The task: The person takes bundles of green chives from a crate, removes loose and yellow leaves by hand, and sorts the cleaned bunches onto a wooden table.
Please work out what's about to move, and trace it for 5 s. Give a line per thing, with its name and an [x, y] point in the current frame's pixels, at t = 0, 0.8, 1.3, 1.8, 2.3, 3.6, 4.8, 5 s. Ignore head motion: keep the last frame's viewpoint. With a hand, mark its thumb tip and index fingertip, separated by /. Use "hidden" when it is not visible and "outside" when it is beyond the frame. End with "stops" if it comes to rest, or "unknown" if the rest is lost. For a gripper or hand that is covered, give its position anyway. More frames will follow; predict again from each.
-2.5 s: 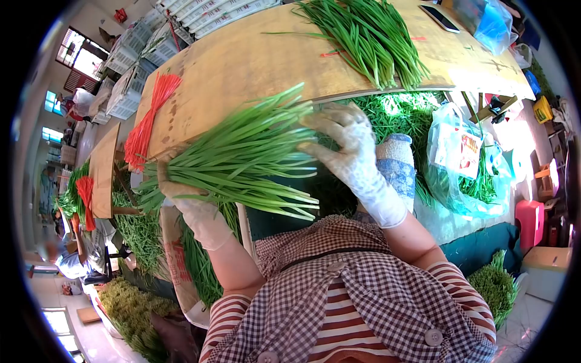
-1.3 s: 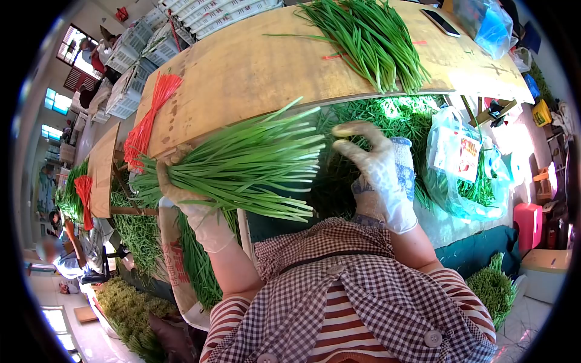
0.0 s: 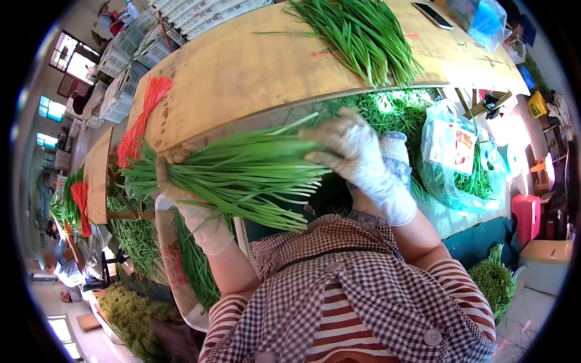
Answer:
bunch of green chives: [227, 172] [239, 178] [223, 167] [222, 162] [227, 163] [236, 160] [220, 155] [235, 160]
left hand: [159, 158]/[170, 164] [165, 158]/[173, 164] [150, 166]/[161, 164] [152, 168]/[161, 161] [155, 167]/[165, 154] [168, 162]/[174, 156] [151, 170]/[158, 156] [164, 159]/[172, 147]
right hand: [317, 152]/[314, 134] [300, 144]/[292, 141] [377, 115]/[378, 109] [310, 151]/[308, 144] [289, 176]/[283, 166] [301, 146]/[291, 137] [346, 134]/[343, 120] [295, 142]/[288, 135]

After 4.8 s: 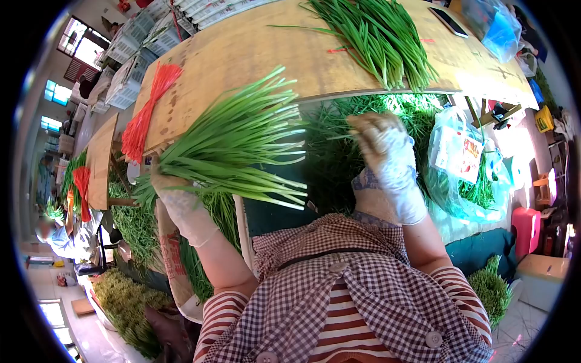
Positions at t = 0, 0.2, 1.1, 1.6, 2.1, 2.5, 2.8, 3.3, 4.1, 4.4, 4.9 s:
bunch of green chives: [227, 147] [243, 153] [235, 147] [239, 146] [234, 145] [236, 152] [237, 162] [222, 172] [236, 162] [237, 164] [234, 153]
left hand: [155, 158]/[164, 145] [170, 147]/[179, 136] [161, 152]/[171, 141] [168, 151]/[179, 139] [160, 151]/[170, 146] [160, 146]/[168, 156] [165, 143]/[173, 152] [155, 158]/[158, 163] [165, 151]/[168, 155] [164, 150]/[170, 155] [166, 154]/[176, 140]
right hand: [358, 134]/[356, 119] [307, 139]/[300, 131] [340, 121]/[343, 114] [316, 140]/[317, 134] [310, 149]/[309, 138] [305, 158]/[298, 140] [289, 166]/[281, 151] [356, 135]/[354, 128] [327, 161]/[320, 153] [347, 140]/[341, 129] [370, 111]/[364, 105]

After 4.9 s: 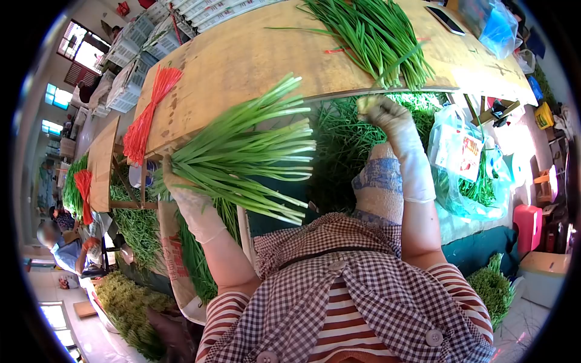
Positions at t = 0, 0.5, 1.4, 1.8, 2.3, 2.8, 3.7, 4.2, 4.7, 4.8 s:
bunch of green chives: [234, 154] [243, 149] [236, 148] [248, 143] [245, 147] [238, 149] [243, 155] [225, 152] [239, 154] [238, 156]
left hand: [167, 155]/[177, 142] [174, 153]/[181, 142] [167, 155]/[175, 144] [178, 152]/[185, 138] [178, 146]/[183, 142] [166, 149]/[175, 148] [172, 139]/[181, 138] [151, 150]/[161, 147] [166, 147]/[175, 151] [164, 150]/[172, 154]
right hand: [368, 110]/[362, 105] [302, 134]/[308, 119] [345, 122]/[343, 112] [304, 136]/[305, 126] [304, 124]/[305, 114] [315, 130]/[318, 122] [309, 161]/[305, 152] [383, 130]/[383, 118] [318, 153]/[316, 144] [335, 142]/[334, 138]

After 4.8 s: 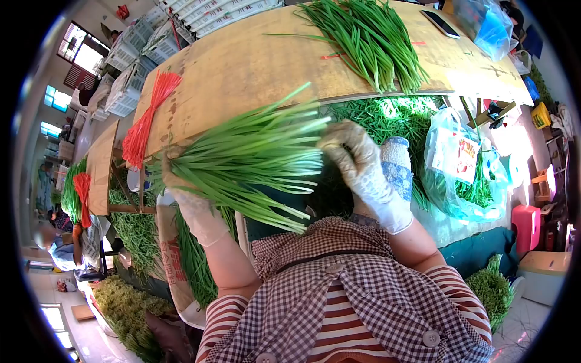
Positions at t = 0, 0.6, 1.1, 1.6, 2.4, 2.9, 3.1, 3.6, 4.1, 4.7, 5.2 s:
bunch of green chives: [236, 161] [238, 164] [228, 176] [236, 180] [237, 180] [222, 174] [224, 171] [213, 174] [235, 177] [241, 171] [245, 170]
left hand: [163, 153]/[172, 158] [164, 153]/[174, 164] [165, 163]/[170, 168] [165, 152]/[171, 160] [163, 152]/[170, 161] [152, 159]/[160, 167] [160, 151]/[168, 159] [144, 164]/[151, 174] [170, 150]/[179, 157] [173, 154]/[179, 156] [178, 155]/[182, 158]
right hand: [330, 146]/[329, 142] [301, 149]/[297, 147] [361, 133]/[360, 127] [324, 153]/[317, 149] [315, 158]/[313, 150] [363, 137]/[360, 132] [316, 159]/[304, 144] [360, 136]/[357, 126] [305, 142]/[305, 134] [340, 129]/[338, 118] [316, 120]/[314, 115]

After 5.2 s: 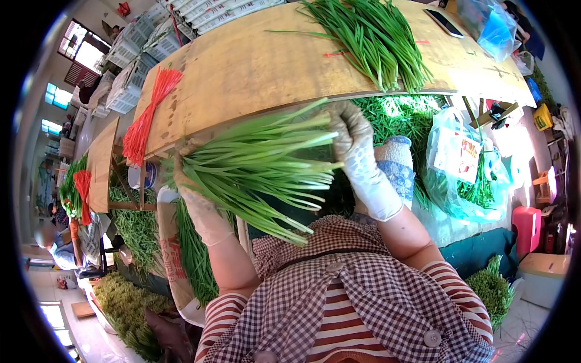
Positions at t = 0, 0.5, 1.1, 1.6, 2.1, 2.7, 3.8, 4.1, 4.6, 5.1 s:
bunch of green chives: [247, 168] [245, 167] [237, 155] [241, 148] [240, 151] [202, 200] [201, 209] [202, 216] [202, 254] [214, 146]
left hand: [178, 153]/[183, 156] [179, 153]/[184, 154] [170, 156]/[181, 141] [172, 158]/[179, 147] [166, 156]/[172, 160] [129, 208]/[141, 207] [128, 222]/[140, 222] [135, 241]/[143, 239] [114, 275]/[133, 293] [168, 89]/[172, 90]
right hand: [320, 118]/[317, 113] [330, 112]/[330, 115] [295, 177]/[292, 175] [312, 144]/[311, 133] [300, 155]/[301, 146] [314, 137]/[307, 123] [294, 208]/[291, 198] [301, 194]/[302, 185] [356, 155]/[363, 130] [298, 216]/[260, 165]

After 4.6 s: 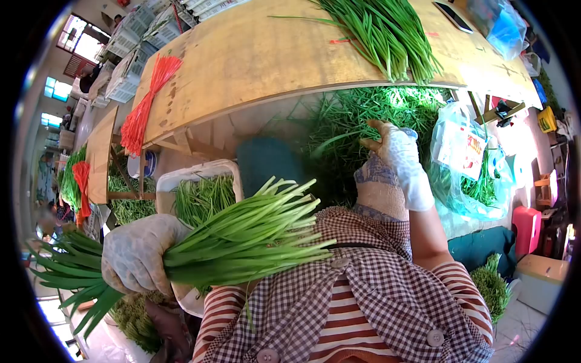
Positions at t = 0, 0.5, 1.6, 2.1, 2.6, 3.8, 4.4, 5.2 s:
bunch of green chives: [200, 250] [212, 135] [194, 133] outside [226, 86] [243, 90] [248, 88] [220, 1]
left hand: [109, 274]/[129, 292] [164, 75]/[169, 76] [136, 106]/[140, 97] [162, 158]/[167, 151] [236, 120]/[252, 115] [270, 128]/[286, 112] [290, 135]/[294, 122] [254, 61]/[256, 48]
right hand: [362, 146]/[369, 120] [301, 210]/[262, 154] [306, 204]/[296, 177] [390, 32]/[376, 11] [240, 142]/[235, 149] [292, 144]/[303, 136] [291, 135]/[310, 107] [215, 67]/[231, 26]

